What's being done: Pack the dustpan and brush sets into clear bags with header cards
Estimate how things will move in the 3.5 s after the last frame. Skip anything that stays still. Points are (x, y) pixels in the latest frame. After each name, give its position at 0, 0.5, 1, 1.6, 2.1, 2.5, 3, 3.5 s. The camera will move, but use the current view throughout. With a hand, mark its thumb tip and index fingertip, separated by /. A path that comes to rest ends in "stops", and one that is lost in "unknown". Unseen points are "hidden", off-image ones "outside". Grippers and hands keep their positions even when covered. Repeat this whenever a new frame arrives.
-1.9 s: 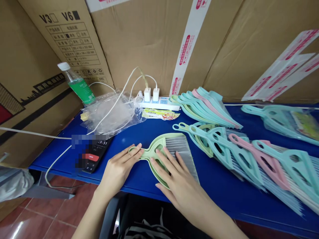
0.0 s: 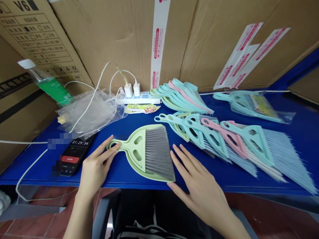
right hand: (169, 179)/(169, 150) (168, 177)/(175, 147) (169, 177)/(169, 147) (168, 177)/(166, 150) (167, 178)/(171, 149) (168, 179)/(168, 150) (163, 179)/(168, 142) (156, 185)/(154, 146)

